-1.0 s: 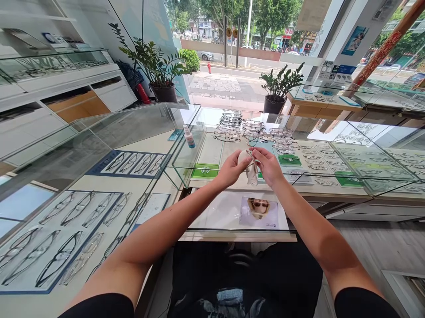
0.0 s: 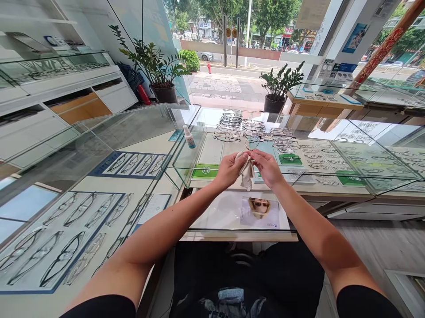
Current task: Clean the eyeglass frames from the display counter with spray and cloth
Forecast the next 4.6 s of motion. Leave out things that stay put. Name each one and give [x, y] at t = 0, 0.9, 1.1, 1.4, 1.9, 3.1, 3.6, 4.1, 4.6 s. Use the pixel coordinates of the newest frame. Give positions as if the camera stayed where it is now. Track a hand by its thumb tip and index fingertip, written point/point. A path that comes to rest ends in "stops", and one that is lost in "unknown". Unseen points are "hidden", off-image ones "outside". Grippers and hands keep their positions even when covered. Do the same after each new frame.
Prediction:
beige cleaning cloth: [246, 171] [255, 167] [248, 171] [246, 172] [239, 156] stops
thin-rimmed eyeglasses with tag: [250, 160] [255, 157] [253, 158] [248, 160] [243, 157] [245, 160] [243, 165] [246, 161] [245, 162]
left hand: [251, 153]/[250, 161] [258, 165]/[254, 167] [256, 160]/[251, 163] [248, 151]/[241, 167] [232, 136]/[236, 153] [250, 161]/[245, 156] [248, 151]/[243, 155] [242, 148]/[242, 156] [251, 159]/[246, 154]
right hand: [250, 153]/[247, 156] [254, 151]/[255, 154] [251, 152]/[252, 155] [250, 153]/[251, 156] [254, 151]/[254, 154] [247, 161]/[245, 162] [243, 165]/[240, 170] [248, 159]/[248, 164] [246, 161]/[245, 166]

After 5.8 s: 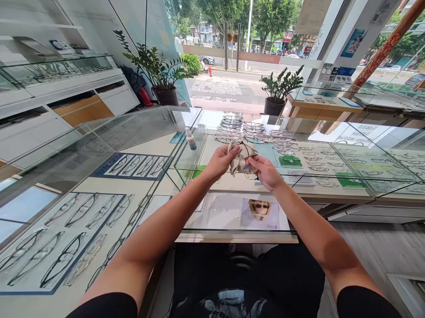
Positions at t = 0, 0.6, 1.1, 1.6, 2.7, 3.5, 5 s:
beige cleaning cloth: [241, 156] [238, 155] [227, 147] [225, 151] [246, 158] [228, 151] [212, 156]
thin-rimmed eyeglasses with tag: [246, 161] [242, 162] [255, 150] [255, 155] [248, 152] [262, 147] [250, 67]
left hand: [242, 146]/[241, 155] [239, 142]/[236, 156] [215, 132]/[223, 138] [220, 136]/[227, 134] [250, 154]/[249, 147] [225, 143]/[228, 137] [239, 88]/[208, 40]
right hand: [249, 158]/[247, 163] [241, 160]/[240, 166] [259, 148]/[258, 155] [257, 150]/[255, 157] [248, 158]/[248, 164] [264, 144]/[260, 151] [257, 107]/[282, 54]

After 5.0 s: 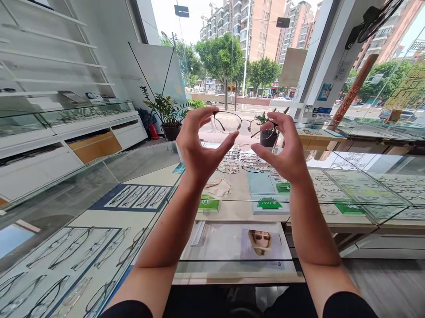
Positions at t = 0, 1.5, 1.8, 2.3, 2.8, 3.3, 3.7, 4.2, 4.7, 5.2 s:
thin-rimmed eyeglasses with tag: [245, 125] [249, 137] [251, 136] [251, 136] [250, 136] [250, 136] [250, 134] [250, 134] [250, 134] [247, 133]
left hand: [238, 136]/[219, 112] [236, 150]/[223, 130] [239, 147]/[225, 127] [239, 146]/[225, 124] [238, 147]/[223, 125] [239, 146]/[221, 125] [241, 147]/[220, 124] [241, 146]/[224, 123] [242, 146]/[224, 122] [235, 143]/[221, 123]
right hand: [251, 148]/[265, 116] [266, 151]/[274, 132] [269, 148]/[275, 130] [268, 148]/[275, 131] [266, 151]/[275, 132] [267, 150]/[275, 132] [266, 148]/[272, 130] stops

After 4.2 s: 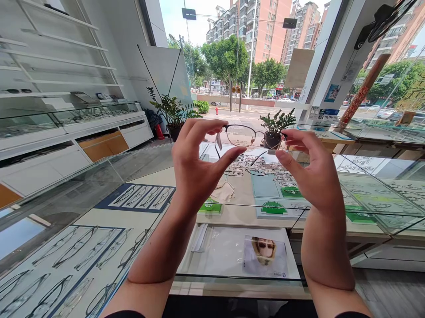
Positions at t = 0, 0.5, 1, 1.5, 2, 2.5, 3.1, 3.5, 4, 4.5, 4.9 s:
thin-rimmed eyeglasses with tag: [258, 137] [258, 137] [255, 136] [253, 135] [253, 132] [253, 131] [250, 130] [250, 130] [250, 130] [252, 131] [254, 133]
left hand: [248, 150]/[230, 126] [250, 151]/[231, 125] [241, 147]/[227, 126] [240, 146]/[226, 128] [240, 145]/[224, 122] [239, 142]/[223, 118] [240, 147]/[223, 116] [240, 144]/[219, 115] [239, 143]/[218, 115] [242, 146]/[217, 115] [243, 149]/[221, 115]
right hand: [276, 152]/[279, 133] [276, 152]/[280, 133] [276, 150]/[281, 133] [276, 148]/[280, 130] [276, 148]/[281, 128] [277, 145]/[280, 127] [274, 146]/[277, 128] [273, 146]/[276, 127] [274, 146]/[281, 124] [291, 141]/[286, 128] [296, 141]/[288, 131]

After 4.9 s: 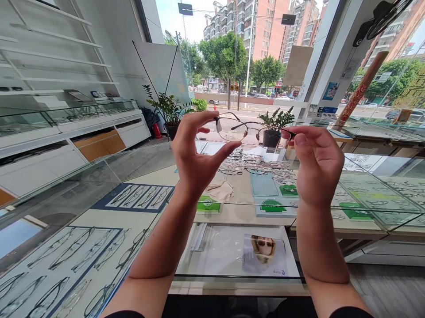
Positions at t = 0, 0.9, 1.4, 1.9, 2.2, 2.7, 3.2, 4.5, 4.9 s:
thin-rimmed eyeglasses with tag: [252, 131] [255, 132] [251, 132] [248, 134] [251, 143] [252, 152] [250, 144] [255, 167] [255, 174]
left hand: [241, 147]/[218, 113] [246, 151]/[223, 114] [244, 150]/[219, 111] [239, 156]/[218, 116] [247, 159]/[230, 123] [253, 171]/[244, 133] [252, 148]/[243, 155] [251, 169]/[251, 169] [252, 174]/[252, 175]
right hand: [295, 140]/[287, 129] [298, 141]/[293, 124] [290, 139]/[286, 134] [281, 138]/[280, 136] [276, 144]/[272, 142] [259, 159]/[259, 162] [258, 149]/[255, 154] [310, 182]/[316, 181] [309, 181]/[316, 179]

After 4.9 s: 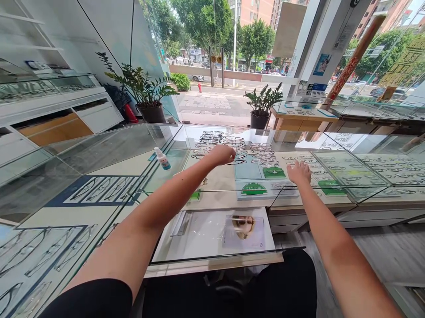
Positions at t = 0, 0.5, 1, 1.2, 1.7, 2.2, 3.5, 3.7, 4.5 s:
black-framed eyeglasses: hidden hidden hidden [237, 148] [238, 150] [232, 148] [220, 176] stops
left hand: [231, 160]/[232, 160] [232, 160]/[233, 160] [232, 154]/[234, 153] [233, 154]/[234, 154] [234, 155]/[235, 155] [232, 147]/[229, 151] [219, 176]/[219, 178] stops

